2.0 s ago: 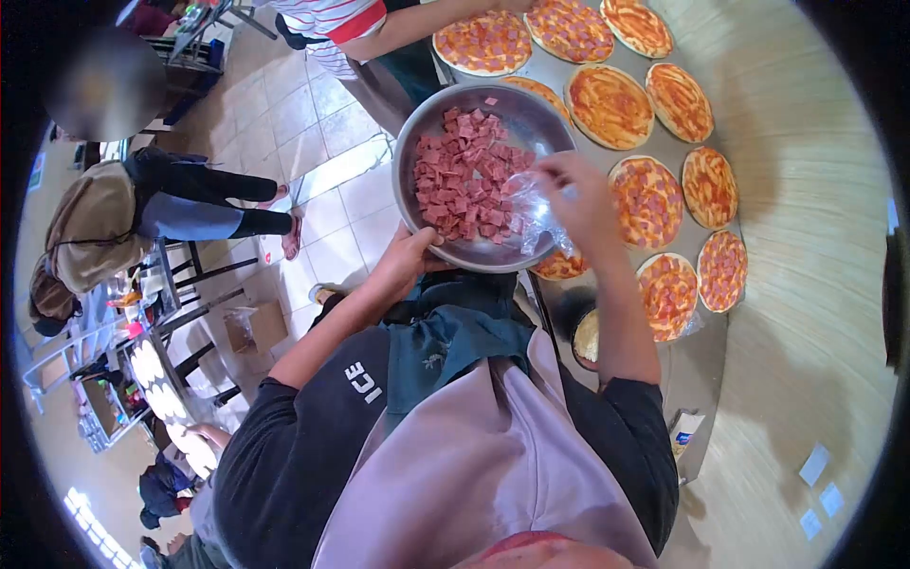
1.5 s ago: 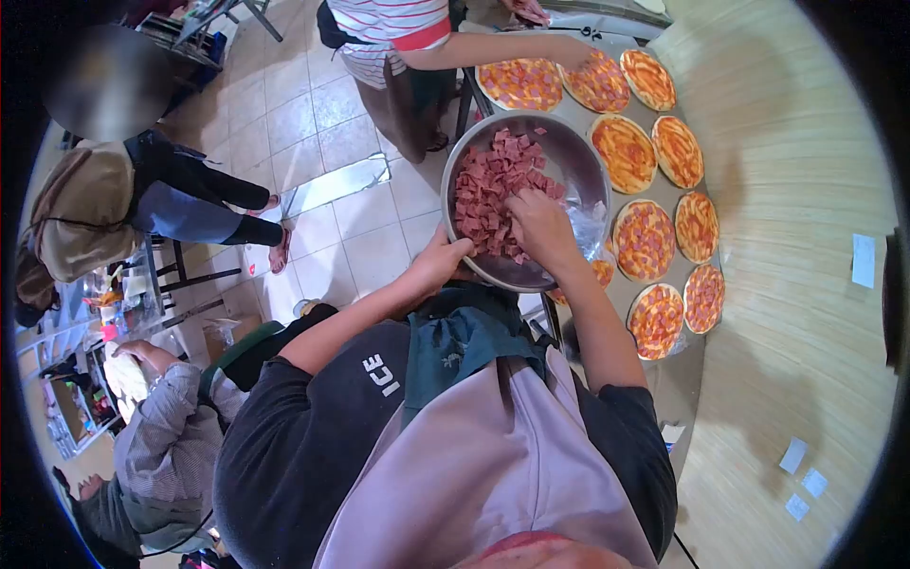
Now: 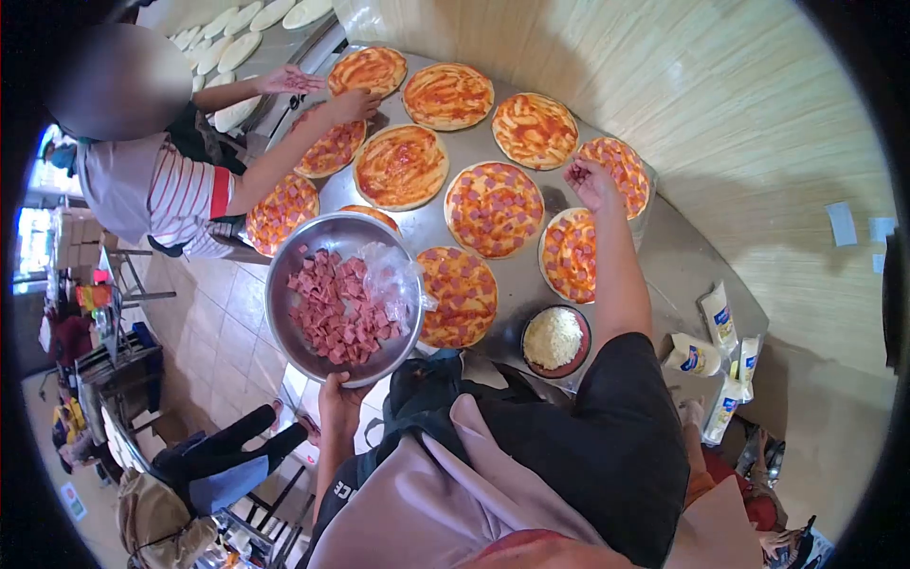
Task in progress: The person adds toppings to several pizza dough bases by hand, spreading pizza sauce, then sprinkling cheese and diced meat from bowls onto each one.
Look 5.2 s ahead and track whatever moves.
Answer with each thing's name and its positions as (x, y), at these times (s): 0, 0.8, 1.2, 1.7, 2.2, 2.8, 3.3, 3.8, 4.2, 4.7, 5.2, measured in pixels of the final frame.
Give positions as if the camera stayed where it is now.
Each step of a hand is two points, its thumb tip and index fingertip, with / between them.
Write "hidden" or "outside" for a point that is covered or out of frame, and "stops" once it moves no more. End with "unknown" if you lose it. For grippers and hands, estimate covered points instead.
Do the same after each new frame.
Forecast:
handful of diced meat: (579, 175) (561, 161) (576, 157) (573, 149) (582, 146) (585, 142) (580, 142) (579, 121) (579, 128) (577, 121) (576, 119)
left hand: (345, 375)/(353, 359) (349, 365)/(352, 348) (347, 366)/(349, 347) (347, 362)/(349, 345) (348, 359)/(350, 342) (349, 358)/(349, 340) (344, 357)/(347, 341) (346, 357)/(348, 342) (344, 358)/(348, 344) (343, 354)/(345, 340) (344, 354)/(339, 340)
right hand: (581, 160)/(574, 157) (555, 153)/(558, 154) (574, 145)/(570, 148) (573, 142)/(575, 141) (584, 133)/(580, 130) (588, 130)/(583, 128) (578, 135)/(577, 135) (576, 122)/(574, 119) (575, 122)/(574, 121) (579, 112)/(578, 110) (572, 111)/(569, 109)

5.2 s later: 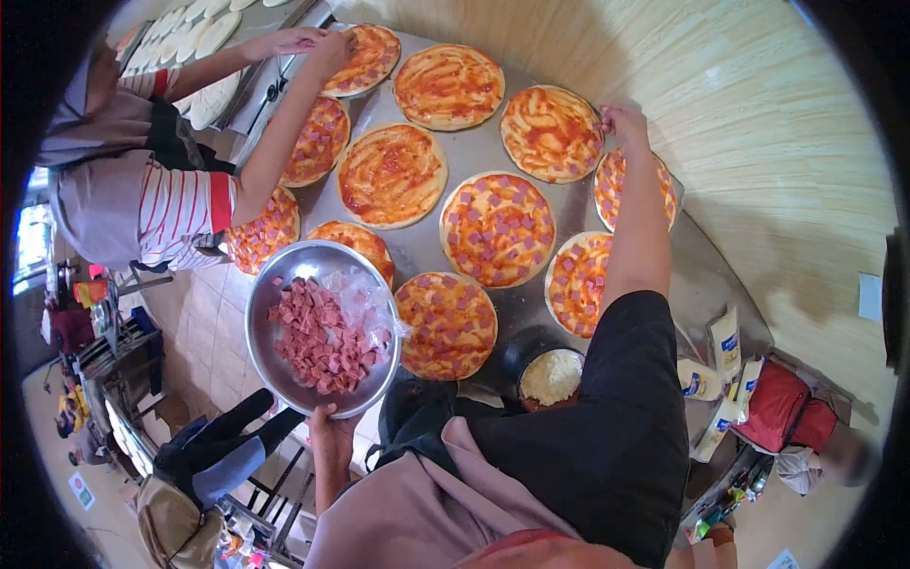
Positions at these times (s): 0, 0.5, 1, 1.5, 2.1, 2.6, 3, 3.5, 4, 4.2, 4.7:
steel bowl of diced meat: (323, 329) (321, 334) (318, 336) (317, 336) (319, 335) (316, 335) (315, 334) (314, 334) (312, 337) (310, 340) (299, 369)
left hand: (332, 409)/(326, 385) (332, 413)/(330, 390) (331, 412)/(331, 392) (331, 411)/(332, 389) (331, 409)/(333, 390) (328, 407)/(332, 388) (326, 405)/(331, 389) (325, 407)/(331, 389) (322, 409)/(327, 391) (319, 410)/(321, 389) (312, 432)/(301, 403)
right hand: (604, 110)/(600, 107) (601, 104)/(601, 104) (583, 95)/(582, 96) (587, 98)/(584, 98) (567, 86)/(568, 84) (562, 81)/(561, 76) (541, 86)/(542, 88) (520, 85)/(528, 82) (502, 85)/(508, 80) (342, 244)/(338, 238) (313, 362)/(303, 353)

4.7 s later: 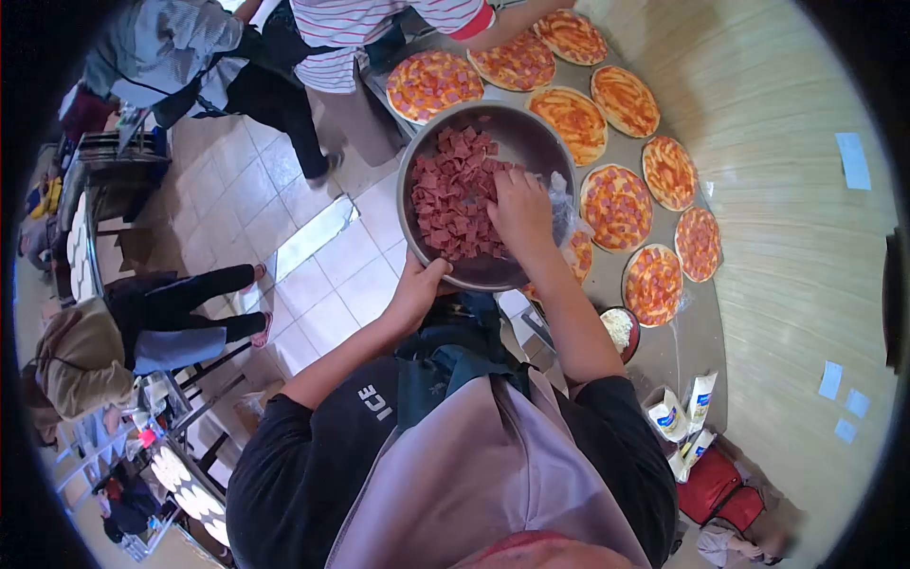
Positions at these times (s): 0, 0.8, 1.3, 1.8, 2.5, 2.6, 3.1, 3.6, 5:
steel bowl of diced meat: (486, 195) (471, 227) (422, 212) (421, 184) (417, 186) (420, 183) (420, 181) (418, 184) (425, 193)
handful of diced meat: hidden (481, 224) (604, 239) (674, 152) (667, 150) (666, 149) (668, 161) (668, 171) hidden
left hand: (448, 263)/(439, 234) (413, 289)/(416, 262) (378, 283)/(385, 263) (398, 254)/(405, 247) (406, 252)/(406, 242) (410, 249)/(410, 239) (406, 250)/(410, 241) (406, 252)/(407, 242) (407, 260)/(412, 250)
right hand: (498, 199)/(502, 184) (486, 207)/(475, 191) (607, 224)/(600, 215) (670, 150)/(668, 149) (667, 146)/(666, 146) (662, 146)/(662, 146) (667, 155)/(664, 153) (671, 166)/(670, 163) (687, 193)/(687, 190)

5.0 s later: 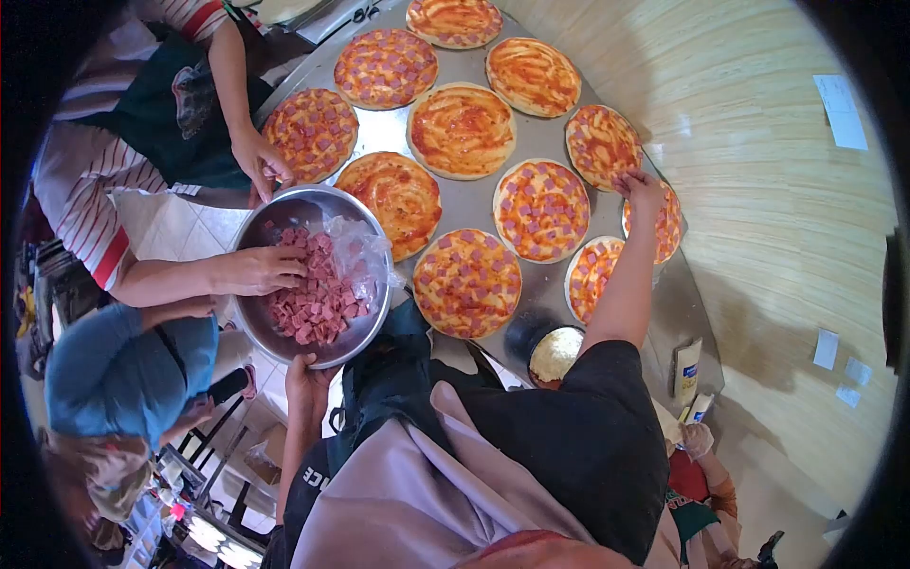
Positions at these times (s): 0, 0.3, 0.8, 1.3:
right hand: (626, 175)/(627, 170) (603, 171)/(606, 170) (621, 167)/(621, 164) (613, 145)/(617, 145)

